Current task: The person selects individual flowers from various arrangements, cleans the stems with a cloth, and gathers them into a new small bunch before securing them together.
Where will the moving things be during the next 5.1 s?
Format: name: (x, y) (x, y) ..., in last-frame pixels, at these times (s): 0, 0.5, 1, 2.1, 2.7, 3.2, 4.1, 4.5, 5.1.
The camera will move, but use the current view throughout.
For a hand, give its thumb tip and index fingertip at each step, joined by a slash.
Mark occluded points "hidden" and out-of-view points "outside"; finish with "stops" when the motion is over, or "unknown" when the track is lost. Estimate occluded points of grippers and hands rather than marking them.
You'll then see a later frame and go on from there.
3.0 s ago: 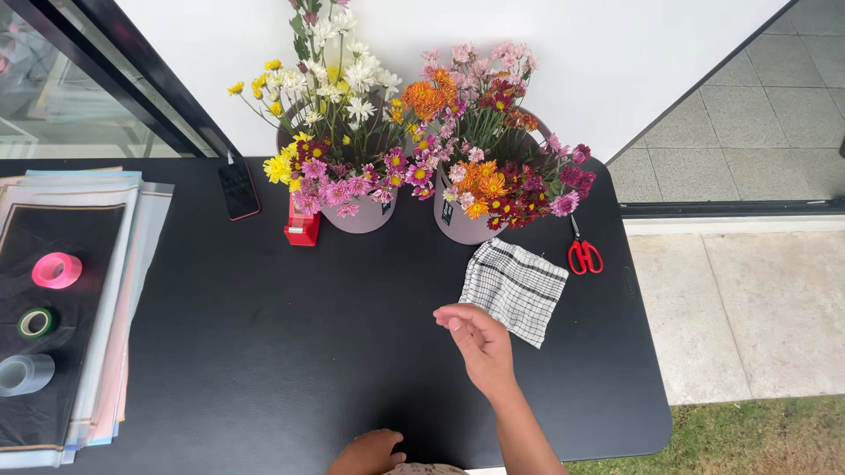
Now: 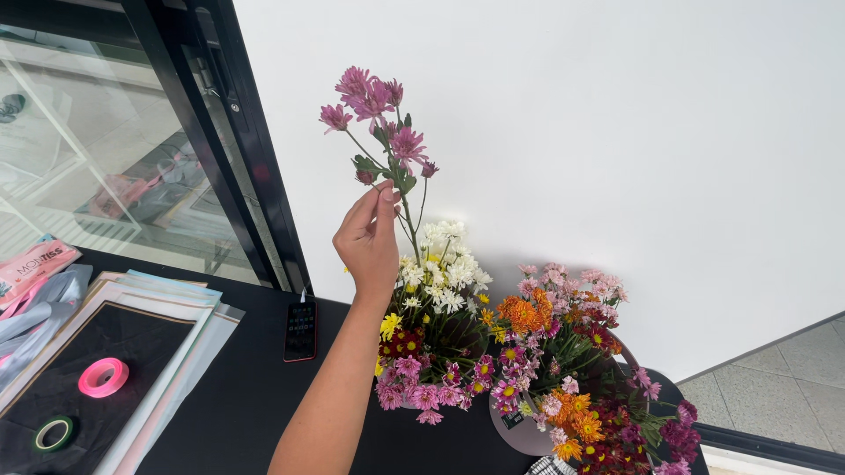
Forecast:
pink chrysanthemum stem: (397, 178) (225, 207) (232, 353) outside outside outside outside outside outside
black-and-white checkered cloth: (549, 467) (549, 467) outside outside outside outside outside outside outside
left hand: (385, 194)/(386, 182) (238, 219)/(239, 198) (235, 361)/(248, 348) outside outside outside outside outside outside

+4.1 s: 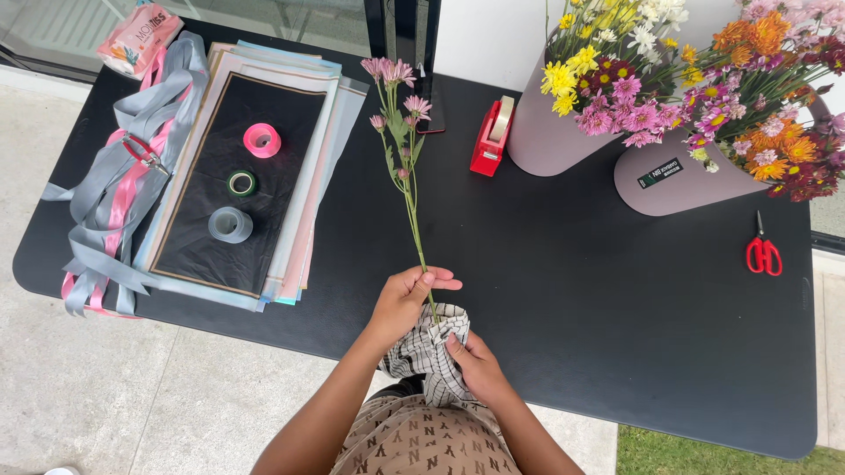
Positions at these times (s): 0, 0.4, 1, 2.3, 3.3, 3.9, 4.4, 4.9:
pink chrysanthemum stem: (407, 191) (375, 206) (380, 226) (385, 203) (403, 208) (415, 203) (405, 211) (390, 208)
black-and-white checkered cloth: (434, 348) (327, 439) outside (451, 412) (425, 374) (390, 351) (400, 332) (383, 355)
left hand: (434, 271)/(452, 275) (429, 296)/(441, 287) (429, 309)/(439, 295) (428, 274)/(444, 272) (445, 280)/(452, 277) (435, 274)/(439, 264) stops
right hand: (451, 333)/(440, 329) (440, 340)/(427, 324) (453, 360)/(445, 336) (481, 321)/(467, 311) (454, 298)/(451, 280) (452, 284)/(435, 284) (448, 291)/(438, 286) (453, 291)/(451, 316)

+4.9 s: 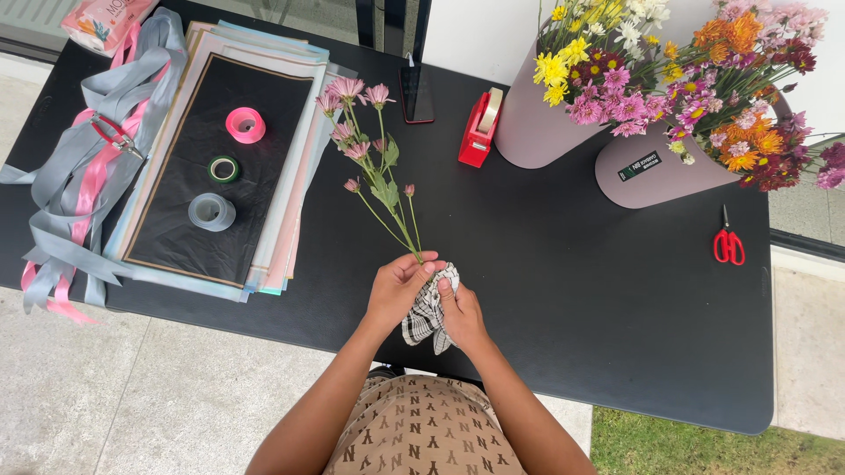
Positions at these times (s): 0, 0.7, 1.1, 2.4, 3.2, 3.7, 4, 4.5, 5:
pink chrysanthemum stem: (385, 195) (377, 201) (382, 204) (426, 207) (416, 210) (416, 208) (413, 208) (414, 199) (412, 189)
black-and-white checkered cloth: (429, 310) (432, 320) (434, 333) (439, 329) (430, 339) (431, 331) (426, 336) (432, 335) (439, 328)
left hand: (432, 263)/(436, 254) (427, 266)/(446, 268) (429, 272)/(449, 272) (439, 279)/(445, 272) (440, 283)/(446, 276) (434, 281)/(444, 276) (427, 277)/(437, 271) (446, 288)/(452, 281) (445, 268)/(447, 269)
right hand: (445, 280)/(443, 305) (454, 295)/(449, 318) (455, 296)/(448, 325) (467, 309)/(449, 308) (451, 294)/(443, 280) (446, 299)/(435, 285) (445, 315)/(439, 301) (450, 314)/(442, 304) (463, 307)/(458, 306)

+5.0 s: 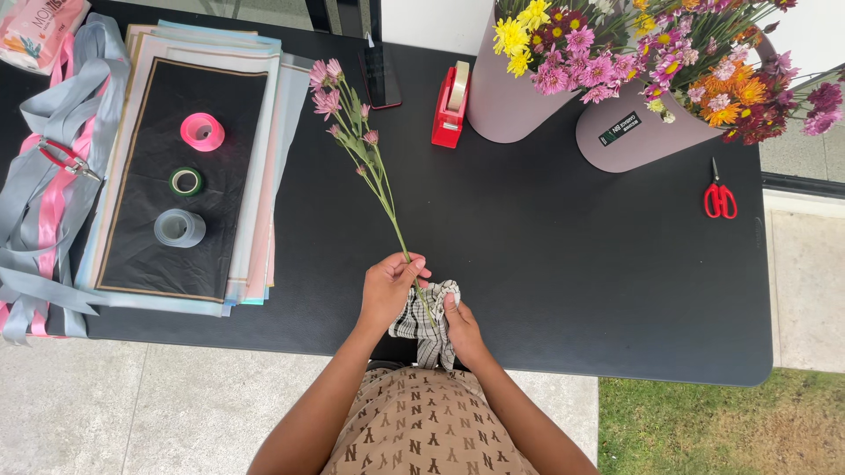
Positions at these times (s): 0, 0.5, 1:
pink chrysanthemum stem: (378, 182) (379, 196) (372, 204)
black-and-white checkered cloth: (426, 319) (434, 331) (541, 327)
left hand: (422, 261)/(425, 261) (437, 267)/(438, 266) (409, 270)/(404, 274)
right hand: (447, 296)/(444, 295) (459, 306)/(448, 304) (581, 304)/(574, 308)

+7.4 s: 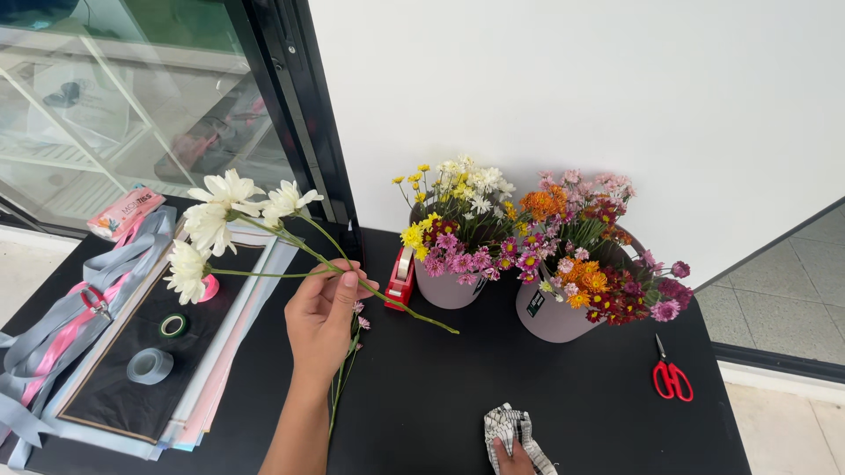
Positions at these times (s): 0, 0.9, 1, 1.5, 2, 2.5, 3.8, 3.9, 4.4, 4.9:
white chrysanthemum stem: (310, 253) outside outside outside outside outside outside outside outside outside
left hand: (351, 278)/(358, 275) outside outside outside outside outside outside outside outside outside

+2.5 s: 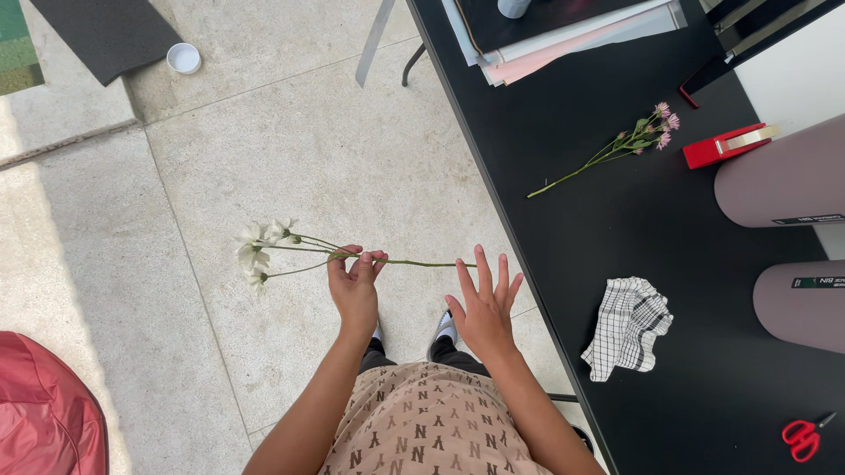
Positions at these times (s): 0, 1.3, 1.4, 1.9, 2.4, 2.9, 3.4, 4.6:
white chrysanthemum stem: (350, 255) (346, 255) (349, 258) (361, 259) (381, 252) (405, 245) (450, 218) (416, 169)
black-and-white checkered cloth: (627, 326) (627, 326) (627, 326) (627, 326) (641, 321) (563, 300) (558, 224) (452, 224)
left hand: (365, 256)/(359, 252) (368, 255)/(362, 256) (370, 258)/(365, 258) (379, 260)/(374, 260) (397, 253)/(392, 252) (417, 242)/(413, 245) (471, 226)/(467, 222) (430, 176)/(435, 174)
right hand: (447, 295)/(467, 258) (429, 293)/(447, 247) (430, 291)/(451, 245) (502, 290)/(521, 261) (611, 301)/(647, 298) (571, 294)/(566, 284) (565, 242)/(557, 212) (448, 205)/(440, 216)

